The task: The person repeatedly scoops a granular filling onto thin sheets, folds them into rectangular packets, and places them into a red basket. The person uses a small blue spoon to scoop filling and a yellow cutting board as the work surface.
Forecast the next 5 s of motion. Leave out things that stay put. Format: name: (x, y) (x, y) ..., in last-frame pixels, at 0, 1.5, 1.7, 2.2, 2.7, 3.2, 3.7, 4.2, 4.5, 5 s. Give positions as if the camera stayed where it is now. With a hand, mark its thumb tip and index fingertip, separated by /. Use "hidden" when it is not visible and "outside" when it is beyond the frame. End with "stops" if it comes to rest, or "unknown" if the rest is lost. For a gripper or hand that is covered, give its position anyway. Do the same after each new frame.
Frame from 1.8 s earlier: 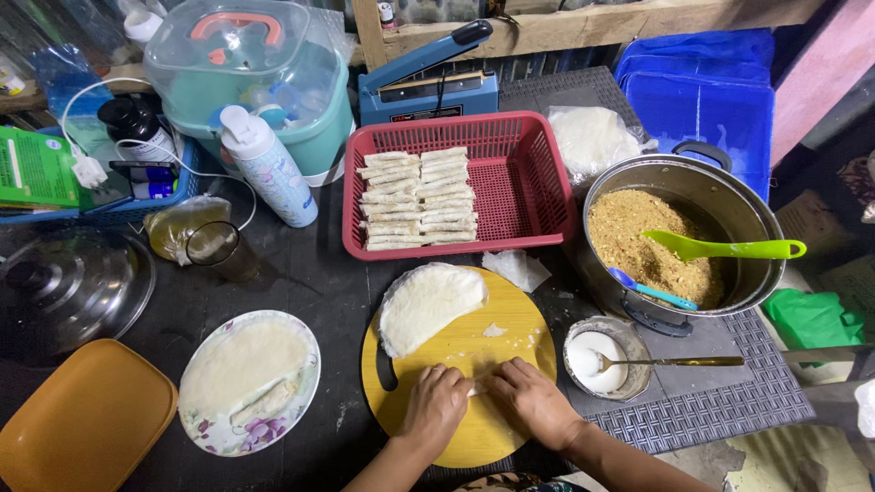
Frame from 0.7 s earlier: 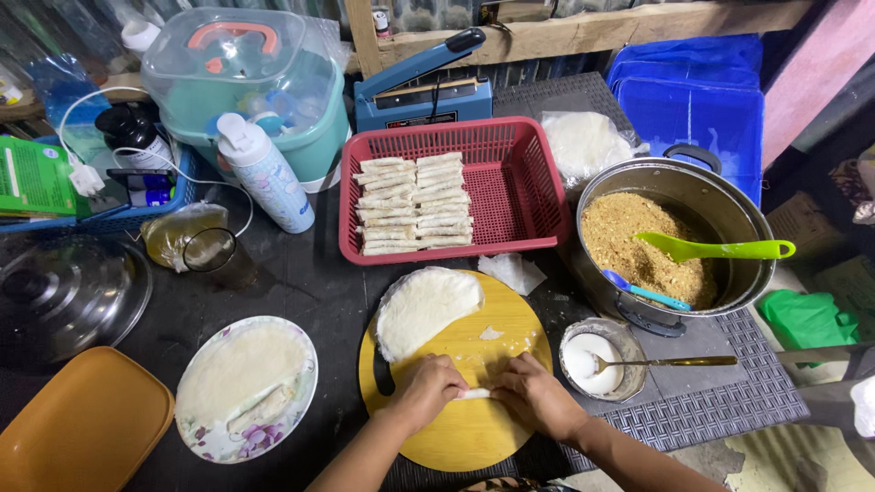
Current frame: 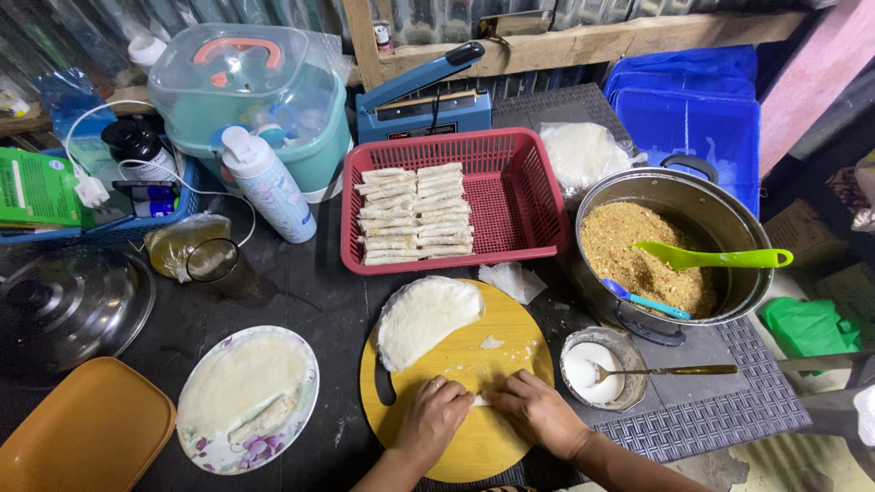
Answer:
white rolled packet: (480, 400) (459, 266) (450, 203) (431, 166) (440, 174) stops
thin white wrapper sheet: (428, 317) (428, 317) (428, 317) (428, 317) (428, 317) (435, 312) (453, 310) (461, 306) (459, 297) (517, 327)
left hand: (467, 408)/(471, 399) (422, 336)/(421, 323) (420, 337)/(417, 325) (403, 342)/(400, 326) (406, 336)/(401, 324) (411, 318)/(403, 310) (452, 318)/(463, 300) (454, 298)/(467, 271) (458, 289)/(453, 258) (492, 355)/(498, 308)
right hand: (504, 415)/(488, 394) (481, 274)/(480, 266) (461, 206)/(469, 202) (444, 164)/(438, 156) (438, 166)/(428, 146) (455, 323)/(447, 298) (486, 317)/(483, 282) (510, 333)/(500, 318) (473, 380)/(446, 352) (535, 375)/(519, 331)

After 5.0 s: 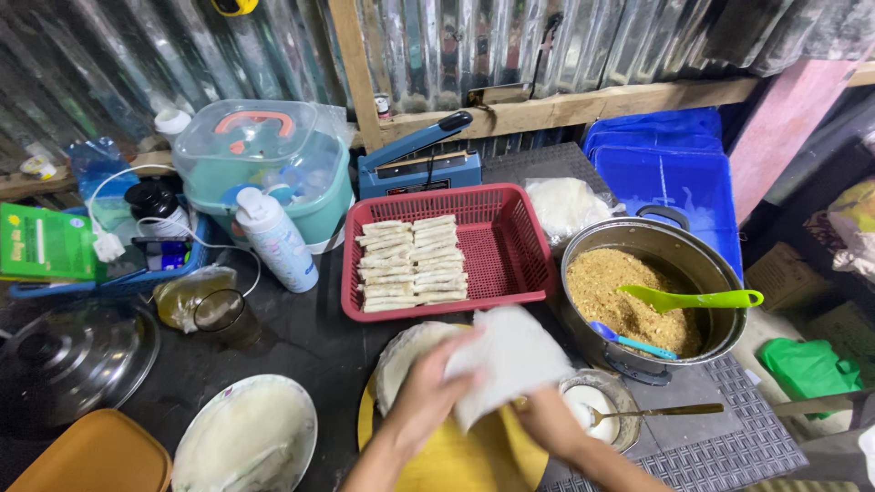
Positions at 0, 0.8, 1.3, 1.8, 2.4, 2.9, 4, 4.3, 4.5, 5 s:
thin white wrapper sheet: (503, 361) (464, 442) (458, 446) (456, 445) (458, 441) (454, 441) (452, 437) (458, 437) stops
small blue spoon: (629, 342) (606, 295) (607, 318) (626, 320) (538, 363) (461, 450) (460, 450) (492, 441) (515, 408) (607, 325)
left hand: (476, 383)/(480, 339) (426, 453)/(443, 421) (417, 458)/(434, 425) (431, 456)/(434, 429) (429, 479)/(433, 471) (436, 482)/(432, 479) (434, 480)/(430, 476) (435, 480)/(432, 471) (438, 483)/(441, 454) (437, 479)/(432, 474)
right hand: (521, 407)/(504, 363) (621, 304)/(630, 301) (615, 318)/(621, 316) (631, 321)/(631, 317) (560, 366)/(556, 360) (475, 461)/(476, 446) (495, 466)/(476, 444) (517, 462)/(508, 440) (547, 430)/(539, 409) (574, 384)/(562, 372)

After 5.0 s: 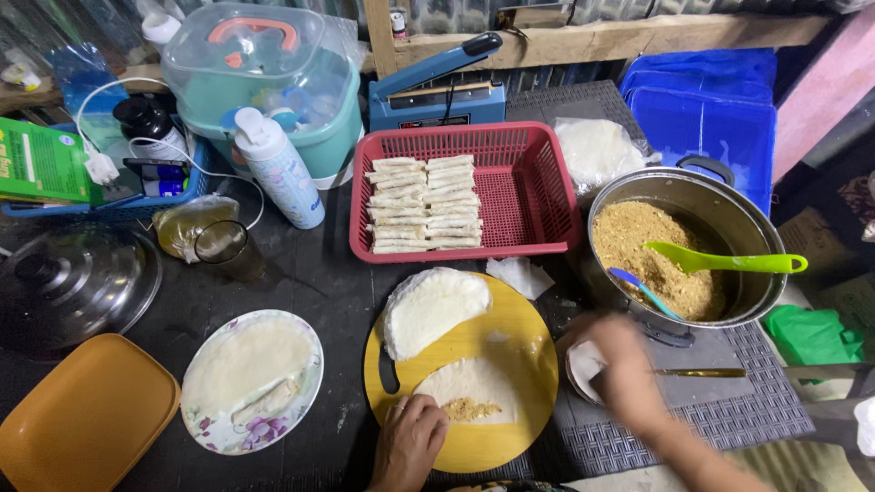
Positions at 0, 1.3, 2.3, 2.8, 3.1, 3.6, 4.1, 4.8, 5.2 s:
left hand: (444, 428)/(440, 423) (436, 392)/(432, 390) (462, 419)/(466, 396) (468, 425)/(472, 394) (484, 430)/(481, 395) (480, 435)/(470, 392) (473, 428)/(467, 402) (436, 408)/(417, 407) (450, 398)/(442, 389)
right hand: (598, 348)/(585, 335) (502, 398)/(482, 379) (495, 420)/(478, 394) (504, 393)/(524, 380) (500, 394)/(513, 388) (494, 394)/(493, 378) (493, 427)/(480, 391) (477, 437)/(468, 397) (476, 436)/(469, 397)

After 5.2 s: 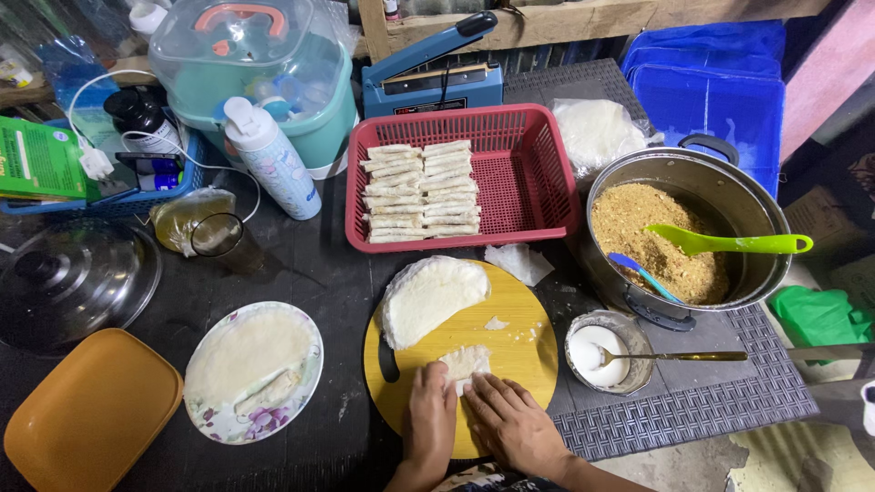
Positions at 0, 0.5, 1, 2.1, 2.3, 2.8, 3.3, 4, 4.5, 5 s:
left hand: (451, 386)/(443, 377) (469, 421)/(464, 393) (474, 422)/(471, 382) (474, 422)/(470, 383) (474, 424)/(470, 384) (476, 425)/(472, 383) (476, 425)/(473, 384) (476, 425)/(471, 388) (475, 425)/(471, 384) (478, 431)/(472, 394)
right hand: (477, 424)/(470, 385) (480, 429)/(477, 377) (554, 376)/(564, 338) (542, 363)/(536, 317) (567, 353)/(590, 332) (504, 377)/(455, 351) (497, 371)/(452, 351) (500, 372)/(485, 321) (537, 379)/(527, 346) (475, 390)/(428, 364)

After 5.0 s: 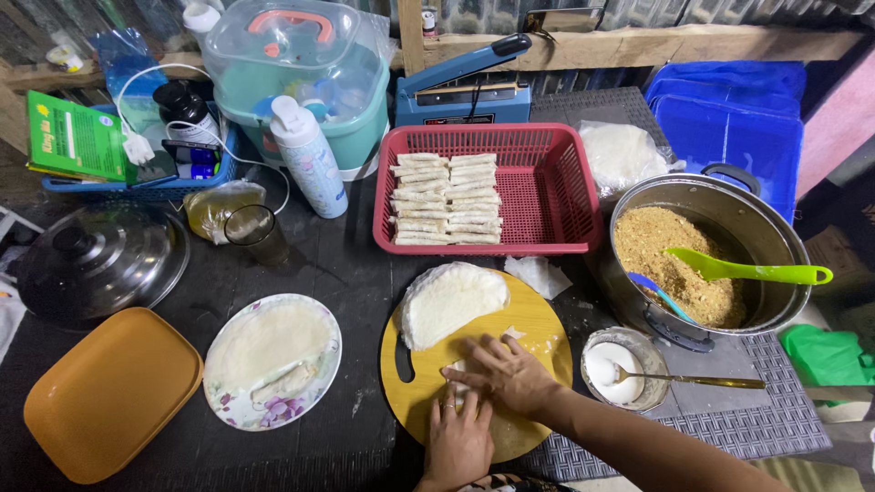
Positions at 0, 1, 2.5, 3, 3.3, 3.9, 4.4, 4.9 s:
thin white wrapper sheet: (465, 380) (465, 380) (474, 368) stops
left hand: (487, 436)/(483, 399) (485, 435)/(480, 401) (477, 404)/(475, 384) (470, 402)/(476, 385) (474, 393)/(475, 385) (475, 384)/(473, 384) (464, 388)/(466, 388) (467, 378)/(465, 377)
right hand: (487, 395)/(442, 366) (478, 396)/(442, 363) (497, 409)/(486, 385) (498, 405)/(485, 383) (496, 400)/(484, 380) (493, 381)/(482, 372) (501, 404)/(484, 378) (500, 401)/(483, 378)

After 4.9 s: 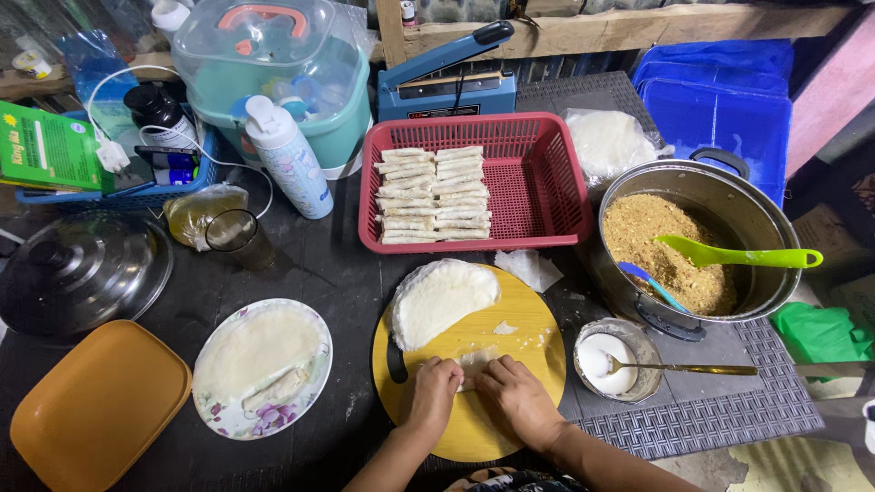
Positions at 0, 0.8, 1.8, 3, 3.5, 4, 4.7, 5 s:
left hand: (461, 376)/(459, 376) (445, 396)/(457, 377) (454, 390)/(459, 379) (456, 380)/(454, 378) (457, 378)/(457, 380) (456, 378)/(462, 374) (455, 368)/(458, 366) (448, 366)/(460, 359)
right hand: (495, 399)/(476, 377) (493, 399)/(478, 376) (493, 399)/(478, 376) (488, 380)/(483, 368) (488, 391)/(478, 375) (498, 389)/(476, 366) (490, 374)/(484, 358) (496, 370)/(478, 351)

